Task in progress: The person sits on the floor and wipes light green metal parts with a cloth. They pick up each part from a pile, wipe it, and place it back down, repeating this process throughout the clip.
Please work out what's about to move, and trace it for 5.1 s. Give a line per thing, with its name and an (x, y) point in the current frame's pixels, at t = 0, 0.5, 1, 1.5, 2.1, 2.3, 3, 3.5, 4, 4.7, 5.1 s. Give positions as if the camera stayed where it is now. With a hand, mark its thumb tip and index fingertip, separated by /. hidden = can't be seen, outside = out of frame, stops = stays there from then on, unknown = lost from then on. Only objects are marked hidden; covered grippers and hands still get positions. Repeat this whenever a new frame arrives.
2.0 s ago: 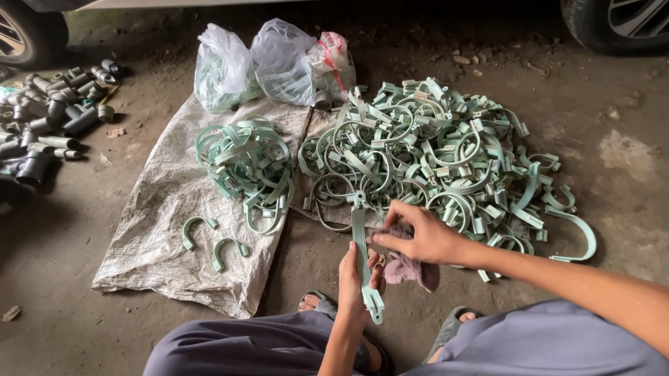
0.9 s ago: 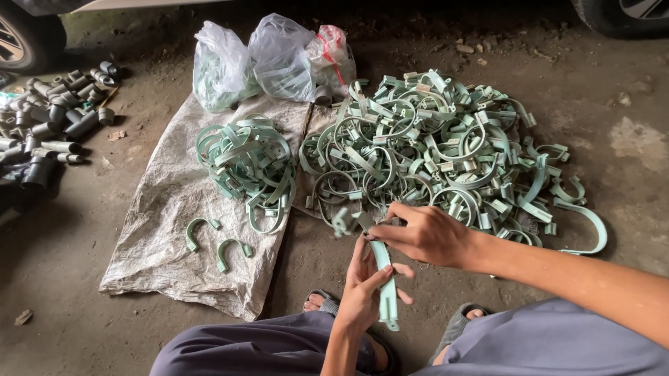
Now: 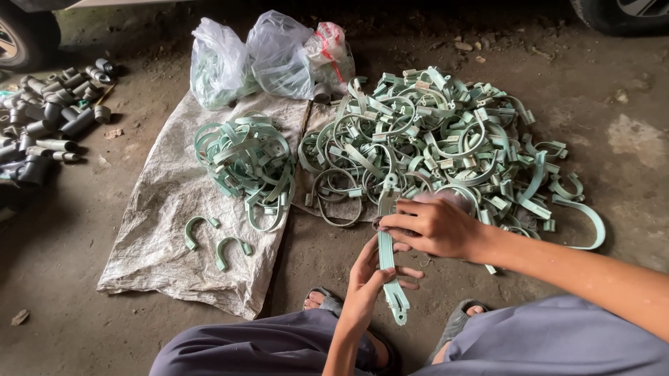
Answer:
mauve wiping cloth: (439, 203) (412, 243) (440, 239) (427, 251) (424, 252) (421, 256) (416, 279) (431, 188) (427, 235) (422, 288) (414, 226)
light green U-shaped clamp: (387, 251) (385, 261) (408, 233) (394, 249) (389, 247) (389, 244) (381, 242) (384, 244) (401, 246) (364, 263) (385, 270)
left hand: (393, 265)/(391, 229) (388, 267)/(378, 229) (382, 253)/(409, 242) (375, 251)/(399, 270) (370, 248)/(393, 266) (366, 247)/(393, 263) (364, 244)/(384, 274) (377, 247)/(391, 263) (388, 253)/(384, 230) (363, 311)/(388, 312) (374, 291)/(393, 306)
right hand: (390, 233)/(382, 222) (391, 243)/(380, 231) (410, 213)/(402, 200) (406, 229)/(386, 220) (402, 235)/(382, 221) (388, 247)/(378, 221) (376, 259)/(367, 249) (401, 210)/(398, 211) (394, 221)/(390, 213) (376, 276)/(369, 272) (406, 212)/(402, 216)

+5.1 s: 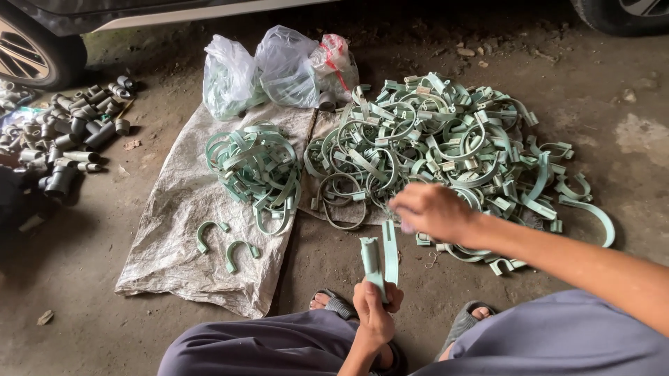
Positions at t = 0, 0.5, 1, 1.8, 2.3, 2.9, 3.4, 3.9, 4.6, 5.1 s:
mauve wiping cloth: (409, 225) (425, 273) (415, 283) (464, 309) (515, 175) (481, 152) (441, 190) (486, 156) (499, 191) (481, 167)
light green U-shaped clamp: (380, 266) (377, 266) (344, 246) (322, 252) (378, 215) (418, 183) (416, 194) (411, 177) (420, 172) (410, 125)
left hand: (370, 286)/(389, 301) (371, 277)/(386, 295) (363, 263)/(370, 270) (371, 268)/(367, 276) (405, 277)/(395, 283) (429, 232)/(421, 245) (407, 215)/(422, 218) (390, 200)/(403, 208) (424, 246)/(389, 213) (412, 171)/(394, 144)
right hand: (401, 211)/(397, 215) (381, 249)/(376, 236) (373, 268)/(373, 262) (419, 264)/(422, 264) (468, 167)/(460, 149) (462, 149)/(456, 140) (430, 189)/(427, 181) (455, 145)/(450, 130) (471, 182)/(458, 164) (448, 161)/(449, 138)

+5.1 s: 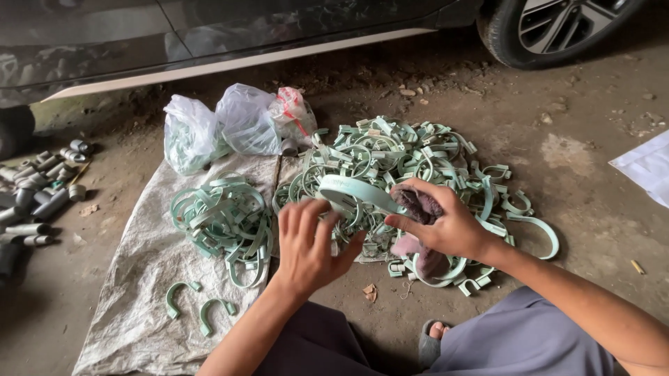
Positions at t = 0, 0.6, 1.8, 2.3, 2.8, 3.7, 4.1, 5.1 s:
mauve wiping cloth: (420, 225) (461, 206) (413, 239) (369, 237) (370, 245) (405, 246) (413, 248) (454, 216)
light green U-shaped clamp: (355, 193) (365, 200) (349, 211) (314, 217) (269, 233) (197, 174) (199, 184) hidden
left hand: (363, 233)/(343, 214) (353, 217)/(361, 214) (356, 229)/(348, 249) (321, 239)/(314, 259) (286, 243)/(275, 228) (218, 183)/(207, 168) (211, 253)/(204, 245) (321, 243)/(314, 236)
right hand: (392, 222)/(391, 201) (461, 150)/(442, 144) (386, 192)/(385, 199) (350, 186)/(348, 191) (347, 242)/(353, 240) (397, 241)/(403, 236) (396, 241)/(400, 246) (429, 185)/(435, 188)

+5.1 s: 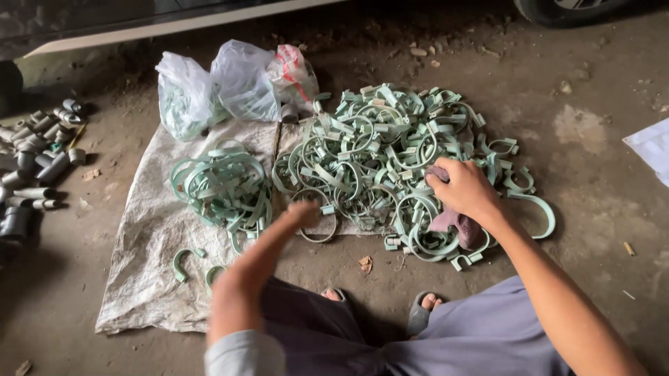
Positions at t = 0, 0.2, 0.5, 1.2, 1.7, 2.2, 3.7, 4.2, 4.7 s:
mauve wiping cloth: (454, 214) (451, 195) (439, 177) (389, 179) (394, 160) (376, 204) (360, 260) (375, 258) (358, 251)
light green U-shaped clamp: (311, 205) (311, 205) (311, 205) (297, 190) (289, 171) (334, 194) (387, 217) (396, 229) (316, 207)
left hand: (322, 221)/(315, 213) (338, 209)/(332, 225) (324, 196)/(325, 213) (290, 196)/(285, 201) (290, 202)/(293, 201) (309, 262)/(325, 215) (342, 269)/(328, 237) (352, 290)/(341, 262) (313, 250)/(336, 254)
right hand: (430, 181)/(436, 184) (430, 170)/(436, 175) (421, 169)/(425, 174) (377, 178)/(384, 185) (368, 165)/(375, 139) (344, 188)/(347, 195) (338, 254)/(326, 242) (348, 253)/(346, 252) (345, 252)/(339, 235)

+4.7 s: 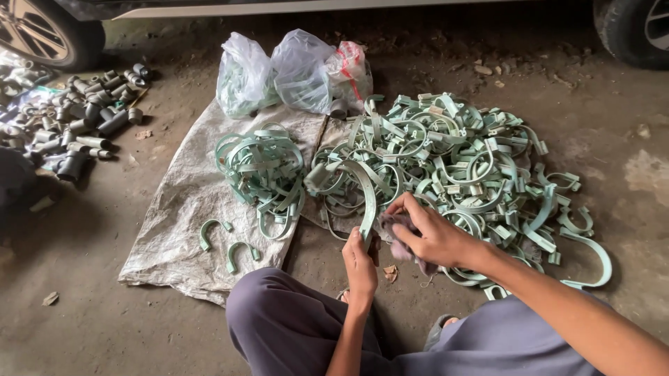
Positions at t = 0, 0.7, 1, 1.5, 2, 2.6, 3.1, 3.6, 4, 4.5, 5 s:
mauve wiping cloth: (406, 240) (401, 255) (403, 253) (408, 204) (442, 184) (377, 249) (361, 274) (402, 232) (426, 203) (412, 248) (360, 276)
light green U-shaped clamp: (361, 193) (372, 203) (389, 197) (386, 205) (388, 208) (348, 191) (316, 246) (353, 242) (367, 247) (369, 269) (336, 262)
left hand: (355, 232)/(377, 242) (358, 238)/(375, 240) (359, 241)/(371, 242) (370, 241)/(381, 246) (378, 240)/(390, 251) (337, 323)/(339, 246) (291, 305)/(327, 286) (320, 287)/(344, 281) (329, 287)/(357, 287) (329, 250)/(347, 270) (324, 257)/(349, 276)
right hand: (392, 238)/(388, 220) (370, 235)/(371, 220) (372, 234)/(370, 229) (382, 211)/(387, 214) (401, 197)/(394, 191) (342, 210)/(338, 200) (322, 256)/(320, 253) (361, 258)/(360, 257) (403, 176)/(410, 189) (376, 220)/(374, 198) (344, 274)/(335, 265)

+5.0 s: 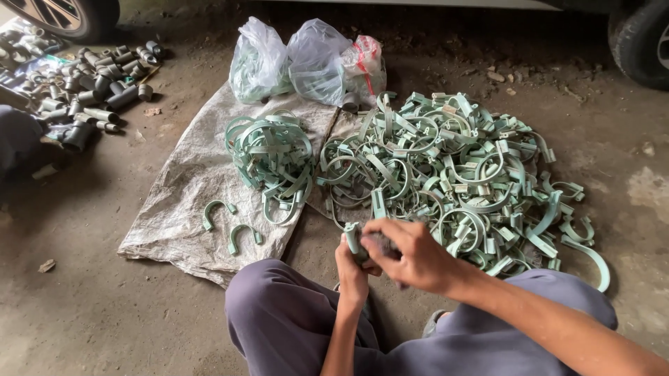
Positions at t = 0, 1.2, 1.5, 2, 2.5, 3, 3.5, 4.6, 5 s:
mauve wiping cloth: (385, 251) (404, 266) (436, 257) (404, 262) (426, 233) (437, 231) (428, 283) (416, 263) (426, 264)
light green U-shaped clamp: (355, 240) (335, 253) (367, 240) (355, 246) (382, 238) (408, 234) (381, 219) (384, 207) (388, 208)
left hand: (344, 234)/(367, 255) (380, 254)/(376, 237) (353, 234)/(359, 201) (327, 238)/(335, 223) (349, 241)/(353, 240) (396, 246)/(402, 259) (379, 250)/(385, 241) (386, 244)/(394, 238) (390, 248)/(394, 251)
right hand: (368, 247)/(360, 238) (384, 257)/(381, 251) (412, 211)/(405, 207) (376, 275)/(377, 233) (433, 242)/(408, 217) (417, 257)/(418, 205) (393, 254)/(391, 250) (388, 248)/(395, 225) (399, 231)/(399, 229)

